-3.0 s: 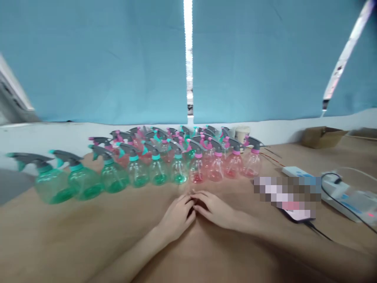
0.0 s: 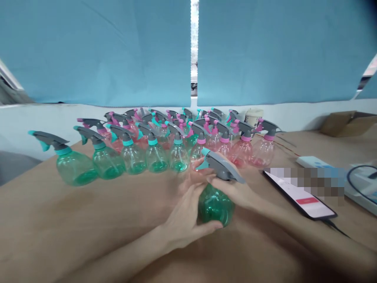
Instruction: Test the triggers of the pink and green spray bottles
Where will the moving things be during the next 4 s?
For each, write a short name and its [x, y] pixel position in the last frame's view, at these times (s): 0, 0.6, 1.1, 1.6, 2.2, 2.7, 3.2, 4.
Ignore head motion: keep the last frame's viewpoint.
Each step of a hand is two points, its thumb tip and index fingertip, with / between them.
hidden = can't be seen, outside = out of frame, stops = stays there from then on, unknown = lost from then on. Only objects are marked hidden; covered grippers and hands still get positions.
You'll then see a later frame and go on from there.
green spray bottle with grey trigger head: [217, 197] [206, 184] stops
left hand: [221, 226]/[212, 183] [193, 203]/[196, 187] [192, 204]/[197, 193] stops
right hand: [210, 179]/[200, 166] [197, 173]/[194, 158] [203, 174]/[198, 175] [205, 174]/[200, 169] [204, 174]/[196, 167] [203, 172]/[193, 166] [203, 172]/[195, 170] [204, 173]/[196, 157]

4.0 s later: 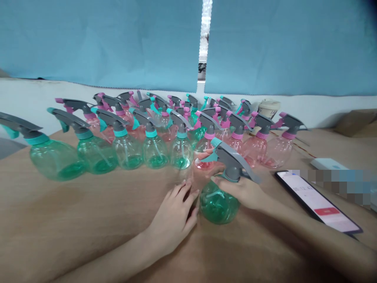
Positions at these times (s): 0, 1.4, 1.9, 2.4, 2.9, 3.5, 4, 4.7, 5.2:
right hand: [214, 178]/[205, 156] [221, 183]/[205, 161] [219, 180]/[206, 153] [219, 181]/[205, 156] [219, 180]/[204, 155] [221, 178]/[212, 167] [221, 180]/[217, 175] [215, 177]/[205, 157] [218, 180]/[203, 153]

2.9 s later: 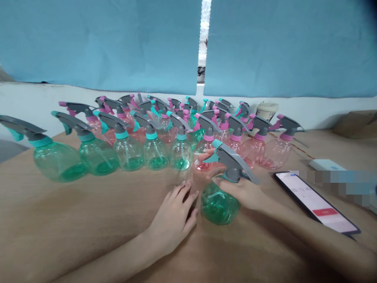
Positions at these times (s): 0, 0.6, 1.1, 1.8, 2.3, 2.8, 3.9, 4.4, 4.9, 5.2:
right hand: [218, 181]/[203, 157] [220, 179]/[211, 168] [220, 180]/[215, 176] [214, 178]/[204, 158] [216, 180]/[202, 155] unknown

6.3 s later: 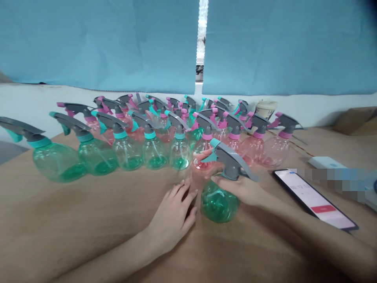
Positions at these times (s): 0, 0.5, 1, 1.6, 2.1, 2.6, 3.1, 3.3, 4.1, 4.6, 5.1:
green spray bottle with grey trigger head: [221, 193] [222, 194] [224, 194] [222, 193] [219, 195] [170, 206] [19, 247] outside [29, 168] [32, 167] [25, 171]
green spray bottle with grey trigger head: [56, 158] [56, 158] [56, 158] [56, 158] [56, 158] [56, 158] [56, 158] [56, 158] [59, 170] [58, 171] [53, 171]
left hand: [194, 208]/[198, 193] [194, 208]/[198, 193] [194, 207]/[198, 193] [194, 208]/[198, 193] [199, 217]/[200, 190] [188, 234]/[165, 184] unknown
right hand: [214, 178]/[200, 167] [218, 179]/[212, 176] [217, 178]/[203, 165] [214, 177]/[200, 151] [206, 178]/[199, 151] [134, 196]/[139, 162] outside/[12, 187] outside/[46, 163] [23, 174]/[61, 151] [21, 173]/[56, 152] [9, 176]/[52, 156]

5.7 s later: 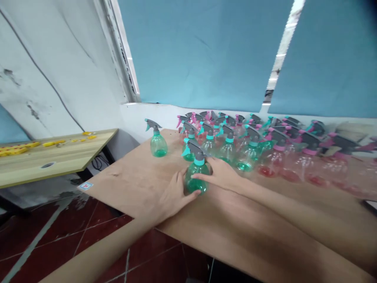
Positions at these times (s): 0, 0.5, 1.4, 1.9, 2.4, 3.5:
green spray bottle with grey trigger head: [197, 175] [305, 213] [299, 183] stops
left hand: [200, 190]/[193, 168] [313, 246]/[299, 198] [268, 196]/[268, 182] stops
right hand: [194, 177]/[200, 164] [310, 199]/[303, 175] [296, 169]/[285, 155] unknown

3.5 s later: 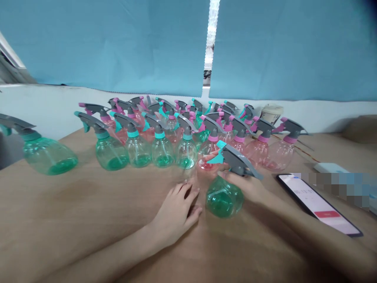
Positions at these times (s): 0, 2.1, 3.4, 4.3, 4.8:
right hand: [219, 173]/[216, 172] [223, 173]/[226, 177] [220, 173]/[218, 167] [221, 174]/[219, 171] [224, 176]/[232, 182]

